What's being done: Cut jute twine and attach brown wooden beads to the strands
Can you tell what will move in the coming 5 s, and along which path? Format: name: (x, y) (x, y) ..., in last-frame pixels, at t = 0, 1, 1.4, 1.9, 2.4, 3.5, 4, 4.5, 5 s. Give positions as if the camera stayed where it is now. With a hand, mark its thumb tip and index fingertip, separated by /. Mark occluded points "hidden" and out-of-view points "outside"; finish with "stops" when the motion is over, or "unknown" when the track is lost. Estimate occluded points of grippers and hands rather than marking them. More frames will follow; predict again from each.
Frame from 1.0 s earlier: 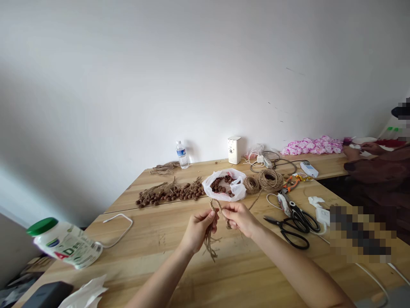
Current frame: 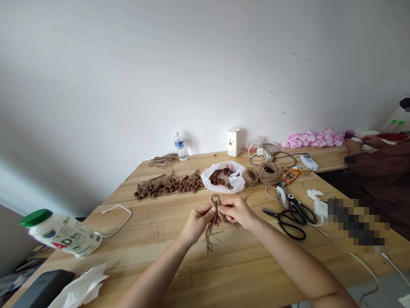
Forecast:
braided jute twine bundle: (214, 214) (214, 216) (214, 222) (215, 218) (227, 203) (224, 202) (215, 208) stops
left hand: (219, 209)/(222, 213) (218, 205)/(221, 211) (217, 206)/(224, 200) (220, 208)/(226, 205) (225, 221)/(232, 214) (220, 209)/(219, 195) (218, 212)/(220, 217) (214, 214)/(219, 213) (218, 208)/(221, 221)
right hand: (217, 207)/(218, 215) (216, 206)/(223, 217) (216, 205)/(224, 214) (216, 205)/(218, 213) (229, 188)/(232, 194) (225, 193)/(227, 198) (218, 209)/(221, 220) (218, 210)/(227, 222) (221, 215)/(220, 226)

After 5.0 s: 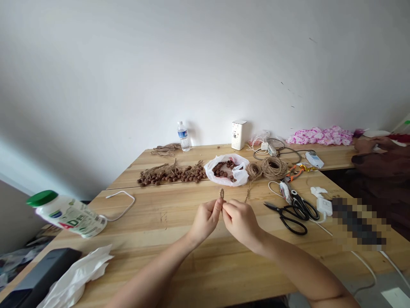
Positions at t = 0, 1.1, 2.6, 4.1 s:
braided jute twine bundle: (222, 199) (220, 208) (217, 215) (216, 225)
left hand: (223, 200)/(225, 213) (215, 202)/(210, 219) (218, 201)/(218, 199) (216, 206)/(221, 210)
right hand: (226, 206)/(224, 217) (219, 208)/(226, 212) (217, 207)/(216, 209) (222, 216)/(222, 212)

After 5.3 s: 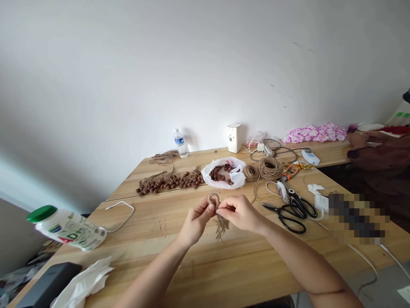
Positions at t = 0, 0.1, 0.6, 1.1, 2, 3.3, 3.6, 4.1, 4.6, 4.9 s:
braided jute twine bundle: (218, 214) (219, 217) (211, 219) (213, 216) (217, 206) (209, 230) (208, 234) (215, 208) (218, 210) (215, 216)
left hand: (214, 205)/(217, 206) (215, 205)/(217, 205) (215, 203)/(212, 209) (215, 207)/(216, 217) (217, 209)/(219, 201) (212, 206)/(218, 208) (212, 205)/(218, 208) (218, 211)/(216, 215) (217, 206)/(215, 203) (216, 206)/(216, 212)
right hand: (218, 211)/(222, 218) (217, 210)/(222, 218) (219, 209)/(221, 216) (216, 209)/(219, 213) (216, 205)/(219, 208) (215, 212)/(217, 214) (215, 214)/(217, 217) (219, 204)/(220, 210) (220, 204)/(223, 213) (219, 211)/(224, 221)

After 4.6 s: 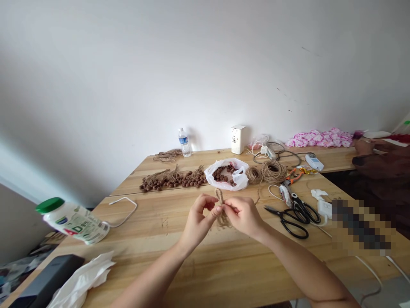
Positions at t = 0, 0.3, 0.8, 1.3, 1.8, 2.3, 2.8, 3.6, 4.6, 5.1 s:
braided jute twine bundle: (221, 210) (218, 216) (226, 219) (221, 200) (221, 217) (222, 225) (224, 210) (229, 199) (231, 232) (226, 194)
left hand: (221, 207)/(218, 204) (220, 206)/(219, 213) (219, 210)/(220, 219) (221, 204)/(224, 199) (217, 203)/(223, 209) (214, 202)/(224, 205) (224, 209)/(223, 203) (221, 202)/(222, 196) (218, 212)/(227, 211) (219, 201)/(221, 203)
right hand: (224, 205)/(226, 214) (223, 212)/(227, 222) (222, 214)/(226, 218) (222, 203)/(225, 209) (218, 210)/(223, 217) (220, 215)/(221, 216) (220, 204)/(224, 210) (228, 192)/(231, 196) (224, 209)/(229, 214) (220, 201)/(221, 203)

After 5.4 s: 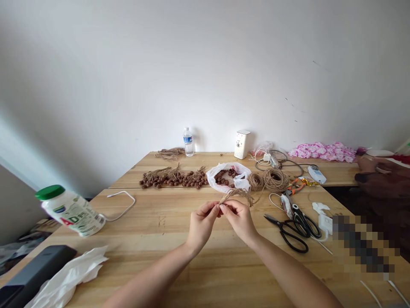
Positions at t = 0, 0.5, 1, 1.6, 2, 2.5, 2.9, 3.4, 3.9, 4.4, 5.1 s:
braided jute twine bundle: (226, 198) (226, 203) (224, 223) (222, 225) (220, 229) (218, 233) (217, 236) (220, 234) (222, 236) (221, 228) (219, 226)
left hand: (221, 206)/(223, 206) (229, 216)/(227, 199) (224, 227)/(232, 230) (221, 226)/(220, 230) (217, 222)/(217, 229) (217, 228)/(217, 233) (213, 223)/(211, 219) (196, 206)/(193, 204) (217, 230)/(218, 229) (220, 230)/(222, 235) (218, 227)/(216, 231)
right hand: (221, 205)/(219, 210) (226, 205)/(228, 207) (224, 221)/(226, 224) (221, 231)/(222, 238) (221, 233)/(222, 238) (219, 239)/(220, 244) (219, 241)/(222, 246) (223, 238)/(226, 239) (224, 235)/(227, 237) (222, 231)/(226, 237) (220, 236)/(221, 243)

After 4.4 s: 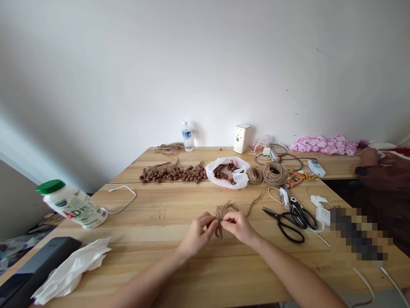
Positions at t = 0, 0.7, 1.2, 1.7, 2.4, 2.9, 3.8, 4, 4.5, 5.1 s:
braided jute twine bundle: (220, 220) (217, 218) (218, 221) (219, 219) (231, 208) (220, 219) (215, 216) (216, 216) (221, 215) (220, 217)
left hand: (218, 222)/(220, 227) (217, 219)/(214, 223) (213, 213)/(214, 220) (213, 218)/(211, 225) (220, 234)/(225, 239) (221, 225)/(220, 230) (219, 223)/(215, 231) (217, 221)/(214, 226) (219, 222)/(218, 227) (218, 224)/(216, 233)
right hand: (220, 223)/(224, 229) (219, 228)/(220, 235) (219, 225)/(222, 231) (221, 217)/(224, 223) (232, 204)/(236, 211) (219, 230)/(228, 238) (214, 226)/(223, 238) (216, 226)/(222, 235) (220, 219)/(225, 226) (220, 221)/(225, 229)

